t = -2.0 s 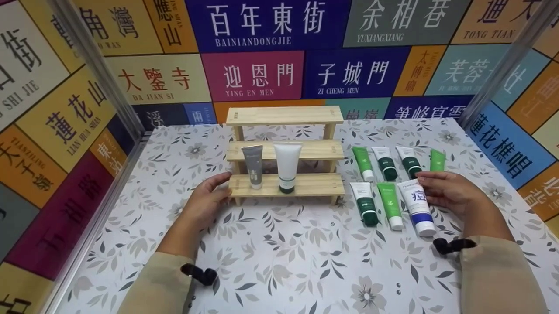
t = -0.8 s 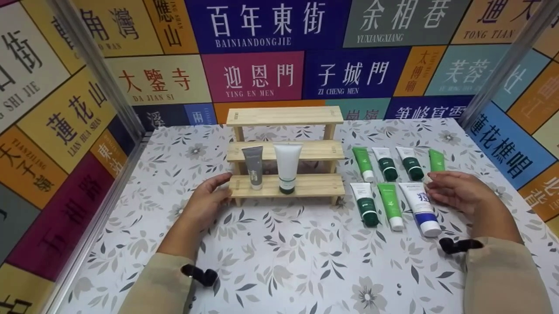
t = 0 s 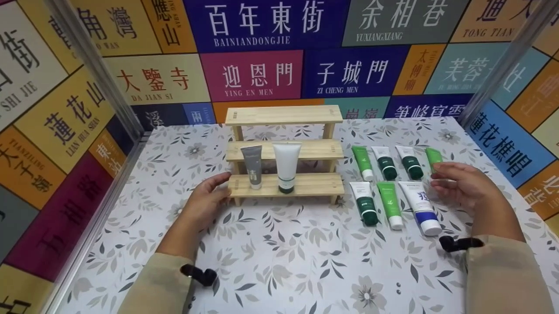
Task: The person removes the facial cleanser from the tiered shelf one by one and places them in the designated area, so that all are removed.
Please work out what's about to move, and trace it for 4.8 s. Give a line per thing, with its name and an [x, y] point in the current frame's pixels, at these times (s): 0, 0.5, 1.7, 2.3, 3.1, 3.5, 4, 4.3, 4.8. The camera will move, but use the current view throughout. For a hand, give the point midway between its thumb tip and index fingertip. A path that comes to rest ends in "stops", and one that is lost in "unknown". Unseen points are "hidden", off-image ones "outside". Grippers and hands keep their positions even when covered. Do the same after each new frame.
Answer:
white tube with dark green cap: [286, 167] [286, 167] [286, 167] [286, 167] [286, 166] [291, 168] [313, 168] [329, 167] [361, 166]
right hand: [437, 162] [414, 153] [339, 149] [314, 144] [300, 146] [305, 146] [328, 144] [345, 142] [376, 134]

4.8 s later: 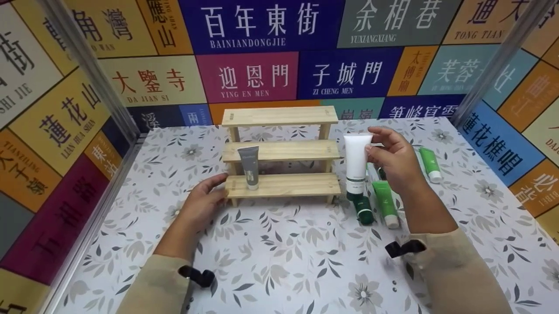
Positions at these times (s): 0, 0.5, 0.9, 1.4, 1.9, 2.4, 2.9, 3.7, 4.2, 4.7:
white tube with dark green cap: [356, 166] [384, 171] [413, 176] [434, 184] [443, 197] [442, 203] [442, 206] stops
right hand: [371, 134] [397, 137] [422, 143] [441, 149] [446, 161] [444, 168] [443, 172] [445, 173] [449, 168] [440, 156]

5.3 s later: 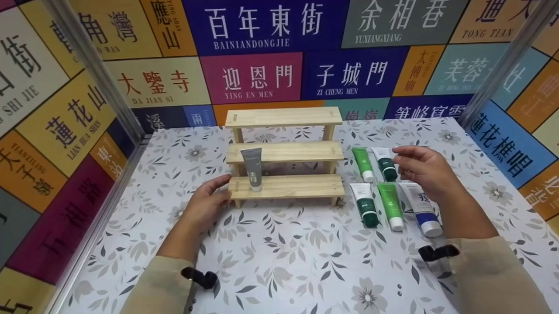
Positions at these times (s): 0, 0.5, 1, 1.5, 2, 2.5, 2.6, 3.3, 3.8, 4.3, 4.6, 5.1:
small gray tube: [253, 168] [253, 168] [253, 168] [253, 168] [253, 168] [253, 169] [254, 169] [265, 169] [287, 169] [319, 168] [339, 168] [369, 167]
right hand: [398, 152] [354, 156] [316, 161] [293, 158] [276, 156] [265, 153] [265, 153] [276, 148] [299, 147] [332, 145] [353, 143] [382, 142]

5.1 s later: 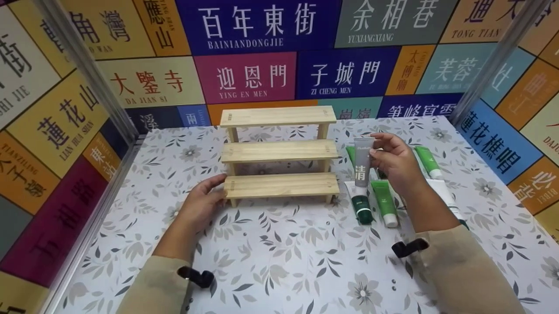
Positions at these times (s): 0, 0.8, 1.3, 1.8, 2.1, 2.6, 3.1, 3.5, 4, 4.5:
small gray tube: [362, 165] [420, 171] [447, 176] [459, 185] [461, 190] [461, 194] [464, 196] [466, 196] hidden hidden
right hand: [375, 140] [431, 141] [456, 147] [463, 156] [464, 161] [465, 167] [471, 170] [472, 164] [444, 151] [407, 142]

